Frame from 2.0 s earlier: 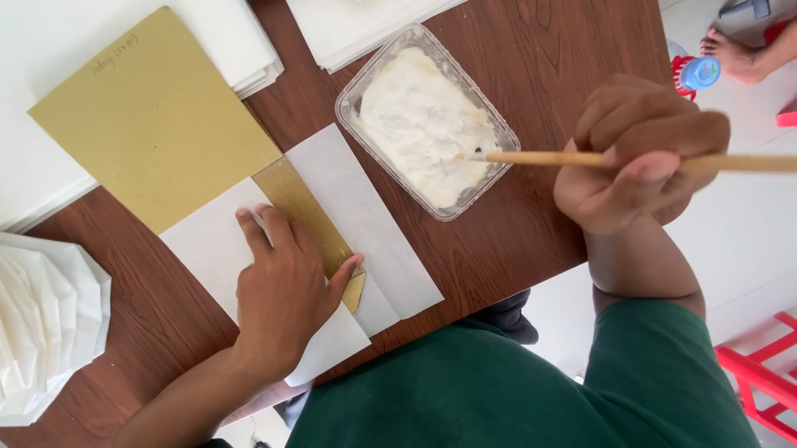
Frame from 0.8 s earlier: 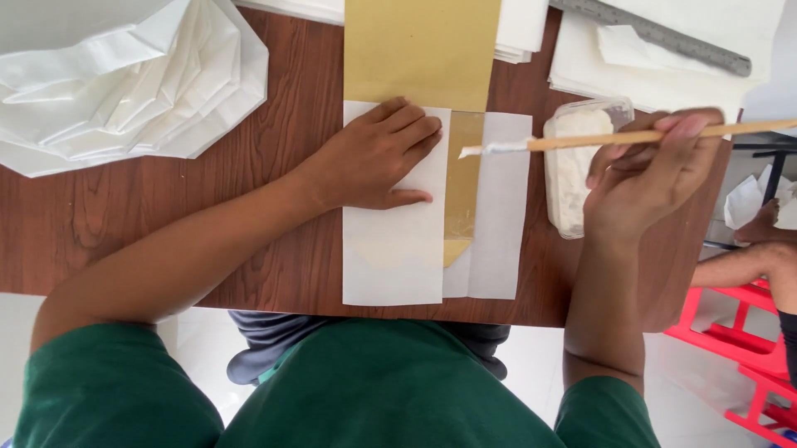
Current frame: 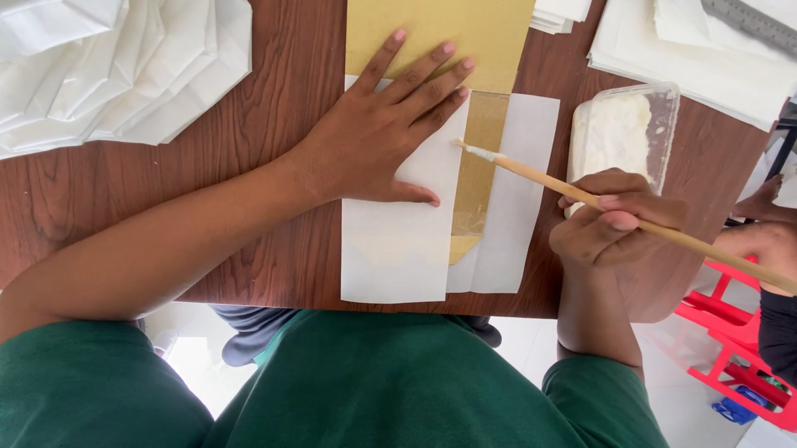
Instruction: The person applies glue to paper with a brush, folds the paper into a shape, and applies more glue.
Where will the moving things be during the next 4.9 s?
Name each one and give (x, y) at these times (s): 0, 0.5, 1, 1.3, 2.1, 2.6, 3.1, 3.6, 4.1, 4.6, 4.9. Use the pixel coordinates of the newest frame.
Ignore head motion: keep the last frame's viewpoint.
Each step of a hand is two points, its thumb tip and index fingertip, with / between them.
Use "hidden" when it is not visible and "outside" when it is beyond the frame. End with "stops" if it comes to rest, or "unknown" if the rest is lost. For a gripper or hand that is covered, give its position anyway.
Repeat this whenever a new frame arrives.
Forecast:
long wooden glue brush: (620, 215) (633, 191) (617, 208) (597, 237) (651, 176) (588, 221) (679, 199) (630, 202) (650, 228) (607, 196) (577, 217)
left hand: (438, 205)/(468, 88) (437, 214)/(472, 85) (439, 214)/(475, 80) (439, 212)/(476, 80) (443, 218)/(479, 81) (444, 219)/(484, 79) (446, 219)/(484, 72) (445, 218)/(483, 71) (446, 219)/(482, 68) (445, 221)/(477, 67) (445, 219)/(461, 80)
right hand: (628, 217)/(617, 199) (671, 181)/(632, 182) (616, 210)/(612, 187) (596, 247)/(603, 224) (649, 166)/(621, 165) (584, 233)/(580, 212) (703, 196)/(660, 193) (624, 196)/(614, 177) (651, 227)/(627, 212) (601, 189)/(578, 170) (575, 219)/(570, 197)

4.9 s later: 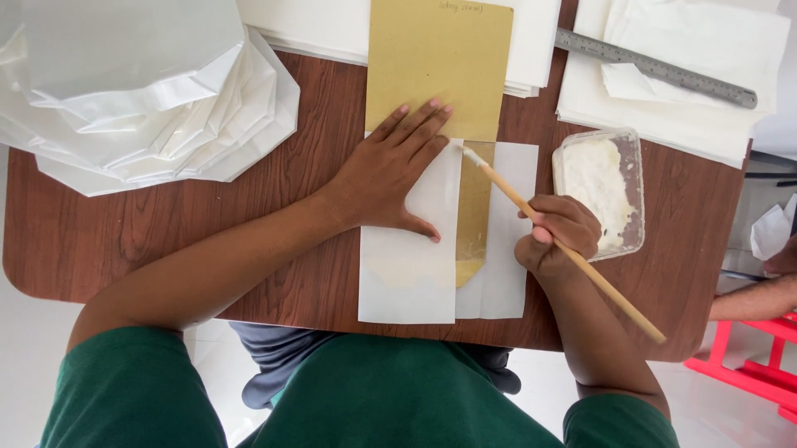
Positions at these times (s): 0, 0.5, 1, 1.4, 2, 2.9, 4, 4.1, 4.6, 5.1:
long wooden glue brush: (545, 231) (584, 232) (594, 224) (591, 192) (542, 232) (581, 205) (582, 211) (578, 206) (537, 260) (571, 255)
right hand: (542, 231)/(540, 218) (584, 234)/(566, 222) (587, 219)/(573, 217) (583, 182)/(565, 185) (534, 235)/(528, 223) (572, 197)/(556, 196) (589, 201)/(564, 214) (580, 197)/(558, 206) (527, 273)/(527, 250) (563, 249)/(547, 247)

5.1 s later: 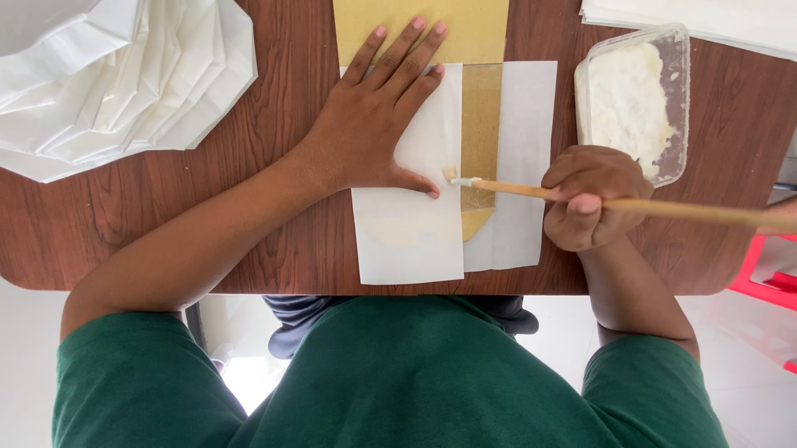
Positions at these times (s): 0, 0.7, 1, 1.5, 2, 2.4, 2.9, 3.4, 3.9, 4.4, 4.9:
long wooden glue brush: (598, 202) (570, 222) (596, 225) (612, 149) (567, 192) (585, 211) (618, 146) (570, 238) (621, 210) (603, 215) (593, 233)
right hand: (588, 195)/(568, 192) (555, 231)/(549, 204) (576, 222)/(555, 207) (616, 140)/(585, 145) (557, 196)/(550, 175) (563, 205)/(552, 189) (628, 127)/(596, 145) (553, 250)/(550, 223) (618, 204)/(593, 223) (573, 208)/(553, 216) (571, 225)/(550, 223)

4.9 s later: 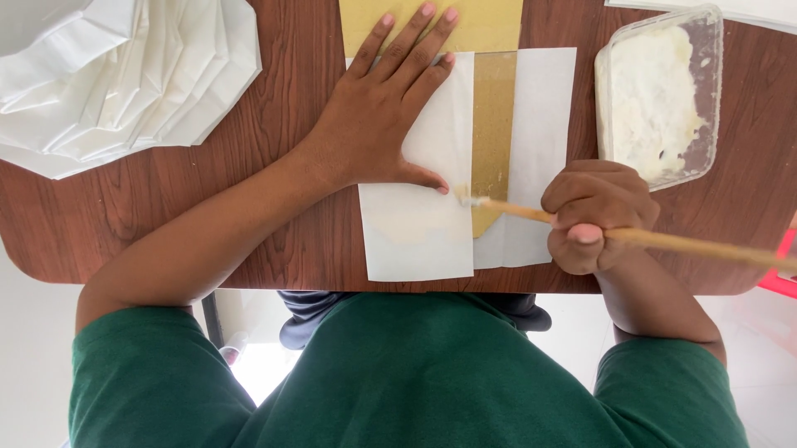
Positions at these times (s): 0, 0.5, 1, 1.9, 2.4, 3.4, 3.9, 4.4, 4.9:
long wooden glue brush: (610, 233) (603, 182) (622, 190) (746, 166) outside outside outside (652, 99) (629, 213)
left hand: (455, 198)/(449, 58) (452, 196)/(450, 59) (451, 198)/(452, 57) (450, 192)/(447, 56) (452, 183)/(453, 47) (458, 180)/(456, 48) (456, 186)/(448, 39) (433, 200)/(434, 28) (422, 198)/(426, 29)
right hand: (586, 225)/(564, 221) (587, 173)/(578, 150) (615, 192)/(588, 171) outside/(763, 168) outside outside outside (647, 79)/(608, 108) (593, 207)/(578, 197)

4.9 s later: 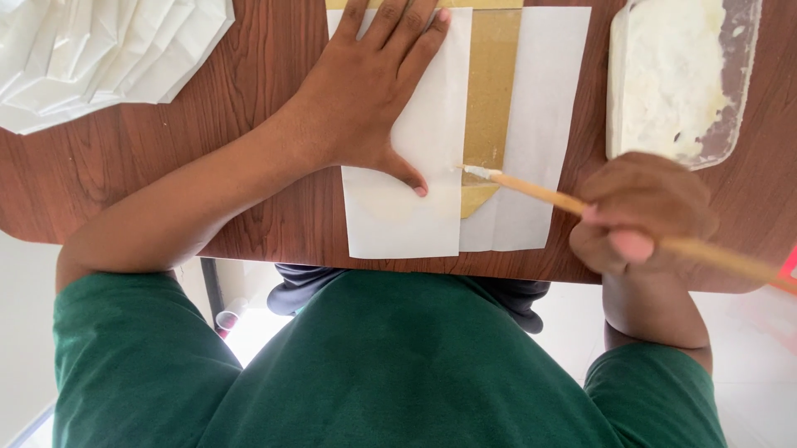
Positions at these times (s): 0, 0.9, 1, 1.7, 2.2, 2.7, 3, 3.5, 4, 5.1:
long wooden glue brush: (648, 235) (615, 253) (614, 254) (638, 177) (640, 223) (616, 288) (629, 259) (621, 264) (621, 262) outside
left hand: (427, 197)/(440, 13) (431, 193)/(455, 33) (432, 190)/(469, 53) (438, 215)/(452, 54) (437, 215)/(453, 56) (441, 214)/(455, 55) (443, 214)/(457, 54) (444, 211)/(458, 52) (444, 212)/(457, 51) (532, 153)/(557, 64)
right hand: (609, 226)/(594, 211) (578, 260)/(558, 228) (577, 259)/(559, 228) (629, 178)/(586, 169) (608, 223)/(576, 227) (587, 297)/(560, 259) (585, 258)/(566, 254) (578, 261)/(558, 249) (586, 259)/(572, 253) outside

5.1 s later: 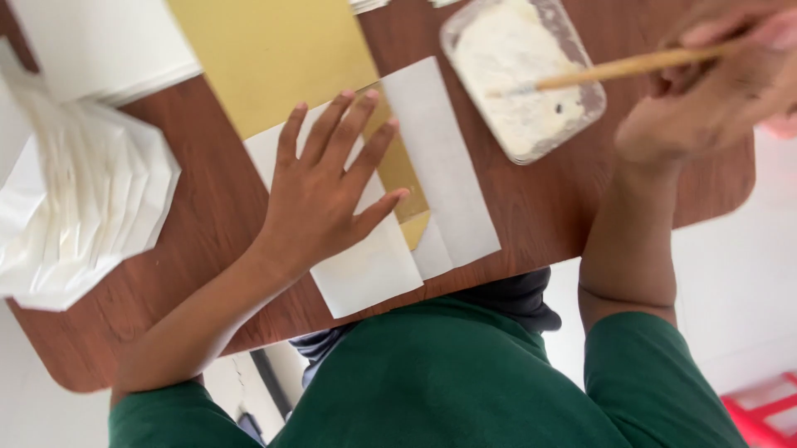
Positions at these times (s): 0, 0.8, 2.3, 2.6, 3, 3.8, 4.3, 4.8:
long wooden glue brush: (697, 53) (762, 55) (561, 80) (499, 261) (425, 314) (450, 258) (474, 248) (475, 275)
left hand: (411, 188)/(392, 122) (471, 171)/(466, 92) (368, 215)/(329, 186) (375, 265)/(323, 192) (374, 265)/(329, 168) (366, 268)/(315, 143) stops
right hand: (783, 39)/(702, 43) (737, 26)/(665, 54) (627, 41)/(623, 10) (467, 268)/(464, 258) (400, 332)/(419, 295) (402, 273)/(444, 267) (468, 261)/(466, 239) (469, 287)/(463, 267)

